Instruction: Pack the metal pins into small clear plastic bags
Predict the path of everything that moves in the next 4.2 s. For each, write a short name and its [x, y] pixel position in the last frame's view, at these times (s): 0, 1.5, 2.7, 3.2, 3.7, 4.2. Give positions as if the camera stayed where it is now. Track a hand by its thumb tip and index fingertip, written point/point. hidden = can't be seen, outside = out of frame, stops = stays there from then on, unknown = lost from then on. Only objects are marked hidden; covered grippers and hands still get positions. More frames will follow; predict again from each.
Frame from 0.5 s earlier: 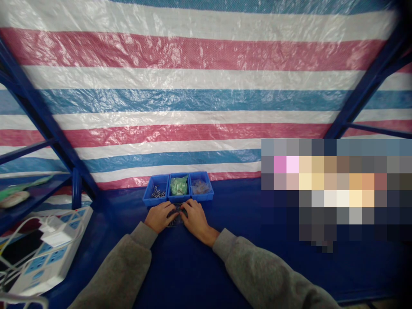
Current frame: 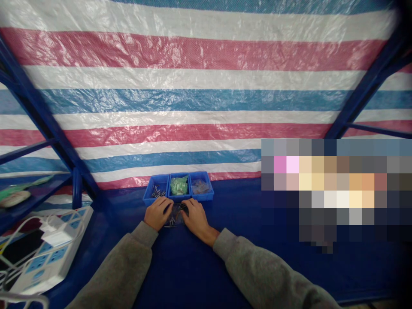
right hand: [183, 211]/[181, 204] [184, 208]/[183, 209] [188, 201]/[185, 201] [186, 203]/[184, 202] stops

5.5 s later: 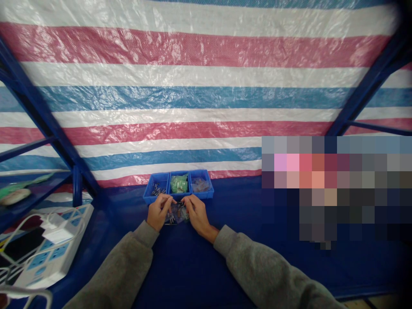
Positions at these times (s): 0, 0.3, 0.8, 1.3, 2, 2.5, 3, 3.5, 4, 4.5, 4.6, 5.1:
left hand: [172, 201]/[174, 199] [173, 202]/[178, 197] [173, 202]/[173, 197] [175, 204]/[176, 203] [175, 204]/[176, 205] [174, 204]/[172, 215] [176, 205]/[175, 210] [177, 207]/[175, 216] [177, 207]/[179, 207] [177, 207]/[176, 212] [177, 207]/[177, 212] [174, 205]/[175, 208]
right hand: [188, 199]/[182, 203] [189, 199]/[182, 203] [180, 207]/[178, 208] [185, 201]/[183, 204] [184, 201]/[183, 209] [181, 204]/[182, 213] [183, 202]/[182, 213] [182, 203]/[182, 212] [183, 203]/[182, 213] [183, 205]/[181, 213] [183, 204]/[181, 213] [182, 205]/[180, 207]

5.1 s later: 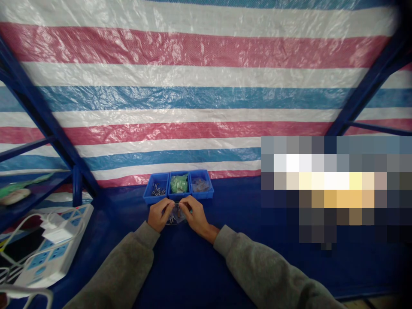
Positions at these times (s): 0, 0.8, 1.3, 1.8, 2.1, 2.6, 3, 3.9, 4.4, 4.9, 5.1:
left hand: [174, 205]/[175, 208] [175, 205]/[177, 204] [174, 205]/[176, 207] [174, 205]/[176, 203] [172, 203]/[175, 199] [170, 202]/[173, 198] [171, 203]/[176, 196] [172, 203]/[175, 199] stops

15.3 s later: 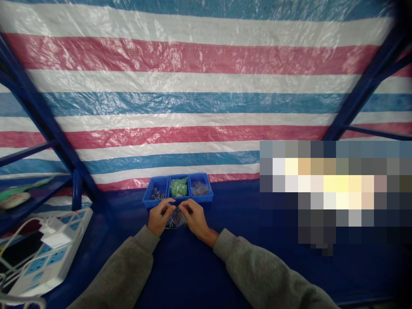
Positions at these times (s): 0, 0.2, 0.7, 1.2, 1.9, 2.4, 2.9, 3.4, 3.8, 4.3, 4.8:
left hand: [174, 207]/[175, 202] [175, 208]/[176, 208] [156, 195]/[156, 192] [173, 228]/[169, 219] [174, 225]/[172, 224] [176, 208]/[174, 209] [177, 208]/[176, 209] [175, 205]/[176, 207] stops

